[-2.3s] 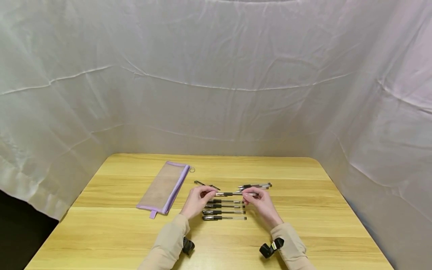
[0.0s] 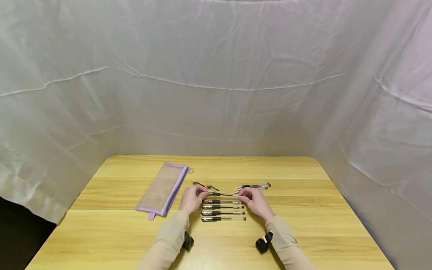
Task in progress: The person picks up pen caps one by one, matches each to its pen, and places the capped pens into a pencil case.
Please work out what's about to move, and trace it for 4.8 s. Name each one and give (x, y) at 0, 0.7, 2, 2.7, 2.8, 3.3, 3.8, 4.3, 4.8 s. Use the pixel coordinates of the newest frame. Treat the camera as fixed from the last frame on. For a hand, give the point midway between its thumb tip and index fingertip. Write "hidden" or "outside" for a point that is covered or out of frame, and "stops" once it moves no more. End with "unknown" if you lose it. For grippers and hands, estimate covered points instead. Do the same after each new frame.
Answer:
left hand: (208, 193) (208, 196) (207, 196) (207, 197) (207, 196) (205, 196) (201, 195) stops
right hand: (240, 197) (240, 199) (241, 199) (244, 196) (245, 196) (252, 192) (259, 188) (265, 186) (263, 186)

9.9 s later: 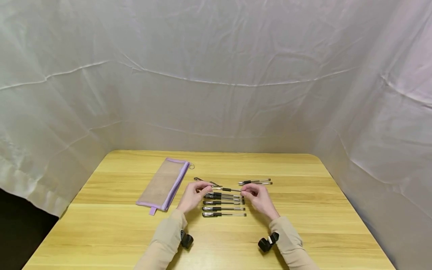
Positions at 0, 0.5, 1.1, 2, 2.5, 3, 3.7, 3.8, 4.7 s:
clear gel pen with black grip: (234, 190) (231, 189) (230, 191) (226, 187) (226, 187) (225, 187) stops
left hand: (214, 187) (216, 188) (215, 190) (210, 185) (207, 185) stops

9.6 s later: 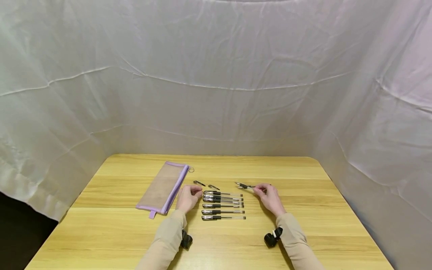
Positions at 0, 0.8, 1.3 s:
left hand: (203, 191) (209, 185) (214, 185)

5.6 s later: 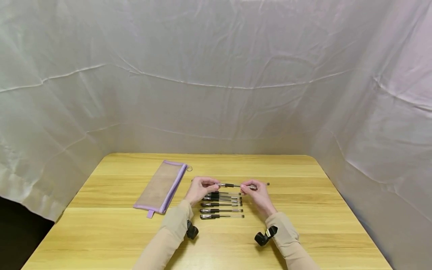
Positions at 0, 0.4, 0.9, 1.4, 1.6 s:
clear gel pen with black grip: (237, 186) (235, 186) (233, 186) (229, 182) (225, 181)
clear pen cap with black clip: (221, 184) (219, 185) (218, 185) (213, 181) (209, 179)
left hand: (220, 185) (219, 185) (218, 185) (214, 181) (210, 180)

